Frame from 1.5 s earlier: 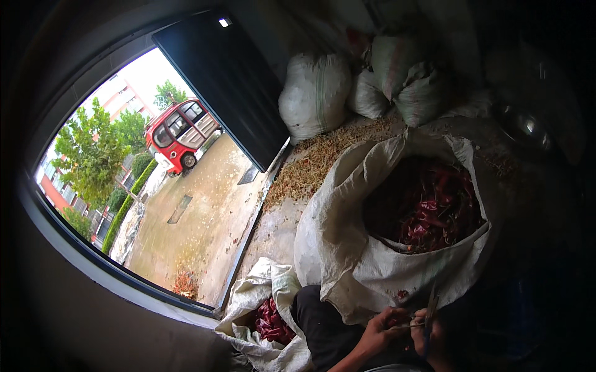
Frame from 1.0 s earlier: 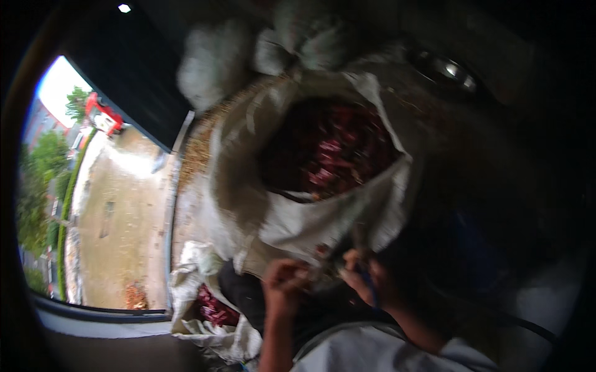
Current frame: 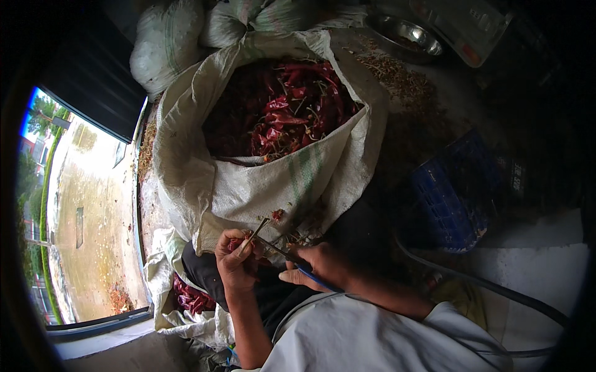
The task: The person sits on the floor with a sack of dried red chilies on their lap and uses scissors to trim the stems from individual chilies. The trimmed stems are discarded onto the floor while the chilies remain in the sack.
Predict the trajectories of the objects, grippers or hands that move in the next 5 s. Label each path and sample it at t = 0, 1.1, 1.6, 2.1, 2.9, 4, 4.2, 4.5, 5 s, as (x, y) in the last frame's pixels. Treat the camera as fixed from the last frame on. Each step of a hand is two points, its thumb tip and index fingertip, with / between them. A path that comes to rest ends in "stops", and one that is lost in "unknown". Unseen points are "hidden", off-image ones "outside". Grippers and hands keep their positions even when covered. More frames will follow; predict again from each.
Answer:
blue-handled scissors: (289, 257) (308, 252) (302, 249) (288, 242) (313, 246) (311, 250) (306, 254) stops
small handful of dried red chilies: (242, 249) hidden (219, 194) (242, 237) (254, 247) hidden hidden hidden hidden
left hand: (247, 245)/(242, 238) (207, 146)/(208, 146) (221, 179)/(216, 163) (250, 233)/(247, 227) (257, 246)/(257, 238) (173, 291)/(169, 283) (166, 286)/(156, 287) (191, 195)/(189, 180) (238, 134)/(234, 123)
right hand: (283, 276)/(291, 265) (307, 274)/(293, 264) (290, 274)/(287, 252) (290, 257)/(301, 237) (313, 264)/(302, 266) (313, 266)/(303, 263) (306, 272)/(296, 266) (303, 273)/(295, 269) (303, 275)/(297, 270)

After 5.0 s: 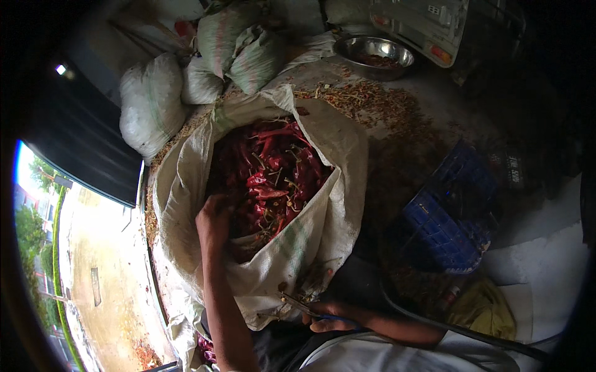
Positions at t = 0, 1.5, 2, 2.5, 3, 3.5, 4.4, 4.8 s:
blue-handled scissors: (312, 312) (310, 308) (298, 305) (300, 306) (300, 316) (308, 313) (306, 309) (311, 318)
handful of dried red chilies: hidden (217, 253) (248, 293) (263, 300) (263, 303) (256, 307) (212, 279) (193, 263)
left hand: (229, 208)/(223, 197) (226, 257)/(220, 248) (255, 298)/(249, 287) (262, 306)/(257, 294) (266, 305)/(260, 298) (260, 306)/(258, 297) (214, 233)/(209, 231) (198, 264)/(194, 251)
right hand: (312, 329)/(307, 324) (313, 321)/(297, 317) (291, 327)/(295, 304) (297, 323)/(311, 304) (296, 336)/(304, 323) (311, 339)/(298, 325) (301, 327)/(295, 315) (309, 337)/(299, 327)

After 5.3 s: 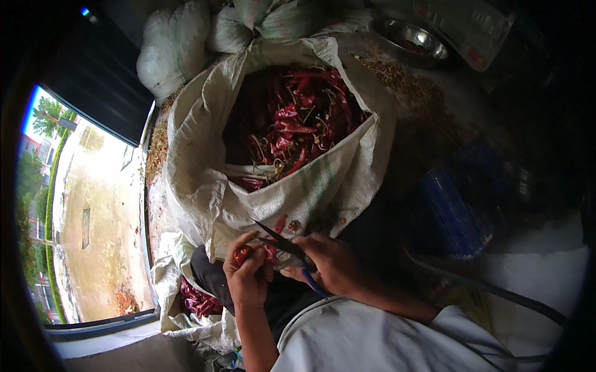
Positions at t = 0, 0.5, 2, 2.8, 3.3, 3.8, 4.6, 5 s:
blue-handled scissors: (299, 254) (298, 259) (304, 262) (300, 271) (313, 249) (312, 260) (315, 260) (310, 264)
handful of dried red chilies: (254, 255) (265, 257) (254, 261) (253, 257) (205, 203) hidden hidden (231, 137)
left hand: (257, 251)/(251, 232) (274, 262)/(268, 247) (265, 250)/(253, 242) (259, 254)/(256, 248) (217, 194)/(217, 183) (248, 148)/(245, 143) (249, 135)/(255, 126) (244, 137)/(243, 130)
right hand: (293, 269)/(294, 243) (283, 276)/(283, 265) (296, 273)/(313, 258) (313, 278)/(294, 289) (321, 257)/(299, 258) (313, 273)/(298, 271) (315, 271)/(300, 267) (309, 277)/(296, 271)

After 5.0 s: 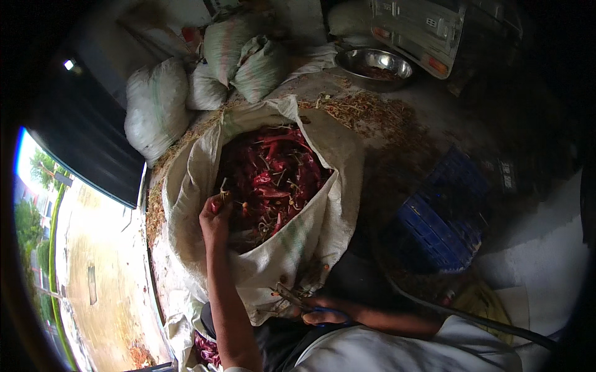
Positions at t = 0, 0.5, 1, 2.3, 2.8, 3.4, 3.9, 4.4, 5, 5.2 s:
blue-handled scissors: (305, 307) (307, 306) (300, 297) (302, 312) (301, 322) (299, 321) (300, 314) (298, 315) (304, 319) (301, 320)
handful of dried red chilies: (219, 205) (208, 222) (233, 282) (265, 311) (268, 317) stops
left hand: (230, 203)/(228, 197) (223, 223)/(209, 214) (236, 276)/(238, 272) (274, 308)/(268, 302) (271, 316)/(270, 311) (275, 318)/(265, 305) (272, 309)/(264, 302) (267, 319)/(271, 313) stops
right hand: (305, 318)/(295, 315) (304, 320)/(294, 313) (294, 314)/(293, 294) (292, 327)/(304, 316) (304, 329)/(303, 337) (292, 337)/(300, 325) (290, 330)/(298, 315) (295, 334)/(297, 307) (297, 336)/(308, 319) (301, 331)/(305, 331)

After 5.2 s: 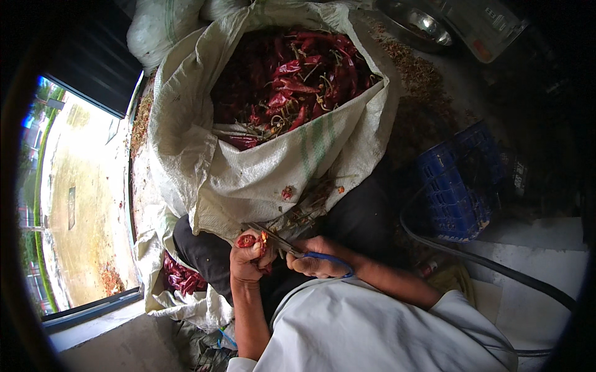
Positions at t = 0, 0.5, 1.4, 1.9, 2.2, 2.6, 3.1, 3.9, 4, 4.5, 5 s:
blue-handled scissors: (295, 252) (298, 249) (298, 246) (295, 253) (297, 257) (298, 258) (302, 254) (297, 255) (298, 255) (308, 215) (336, 203)
large open white woven sack of chilies: (272, 116) (272, 116) (272, 116) (272, 116) (272, 116) (272, 116) (272, 116) (272, 116) (272, 116) (268, 111) (247, 130)
left hand: (256, 247)/(259, 244) (258, 241)/(261, 236) (243, 247)/(248, 237) (154, 268)/(141, 274) (210, 134)/(208, 117) (228, 112)/(227, 107) (208, 114)/(207, 108) (267, 48)/(272, 26) (276, 33)/(285, 8) (213, 54)/(207, 58) (85, 133)/(84, 136)
right hand: (295, 267)/(296, 268) (288, 268)/(297, 248) (292, 266)/(299, 249) (290, 271)/(293, 255) (293, 272)/(292, 256) (293, 276)/(292, 259) (296, 271)/(297, 256) (294, 267)/(289, 254) (294, 270)/(291, 255) (298, 227)/(310, 206) (330, 212)/(343, 178)

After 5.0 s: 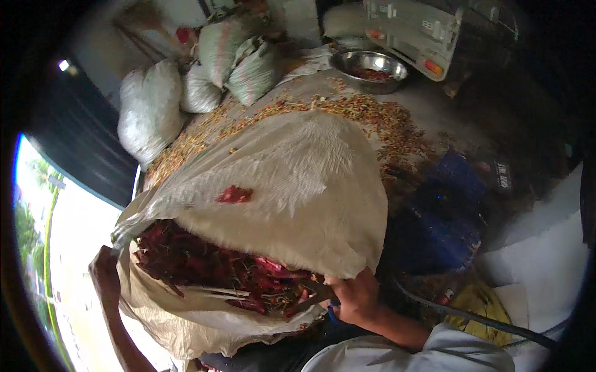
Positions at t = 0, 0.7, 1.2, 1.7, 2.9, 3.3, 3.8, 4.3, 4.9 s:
blue-handled scissors: (325, 296) (333, 268) (338, 242) (344, 225) (301, 284) (316, 290) (344, 234) (364, 234) (315, 311)
large open white woven sack of chilies: (247, 244) (256, 238) (263, 227) (263, 228) (233, 257) (238, 246) (241, 238) (246, 239) (250, 241)
left hand: (111, 256)/(111, 258) (137, 234)/(136, 236) (169, 219)/(168, 218) (175, 230)/(175, 226) (167, 240)/(151, 228) (299, 198)/(299, 183) (199, 220)/(198, 203) (205, 277)/(194, 244) (212, 267)/(208, 243)
right hand: (324, 301)/(325, 279) (330, 275)/(336, 251) (325, 240)/(340, 226) (345, 232)/(351, 211) (269, 314)/(271, 286) (280, 315)/(281, 288) (331, 235)/(335, 215) (362, 238)/(369, 217) (314, 318)/(309, 298)

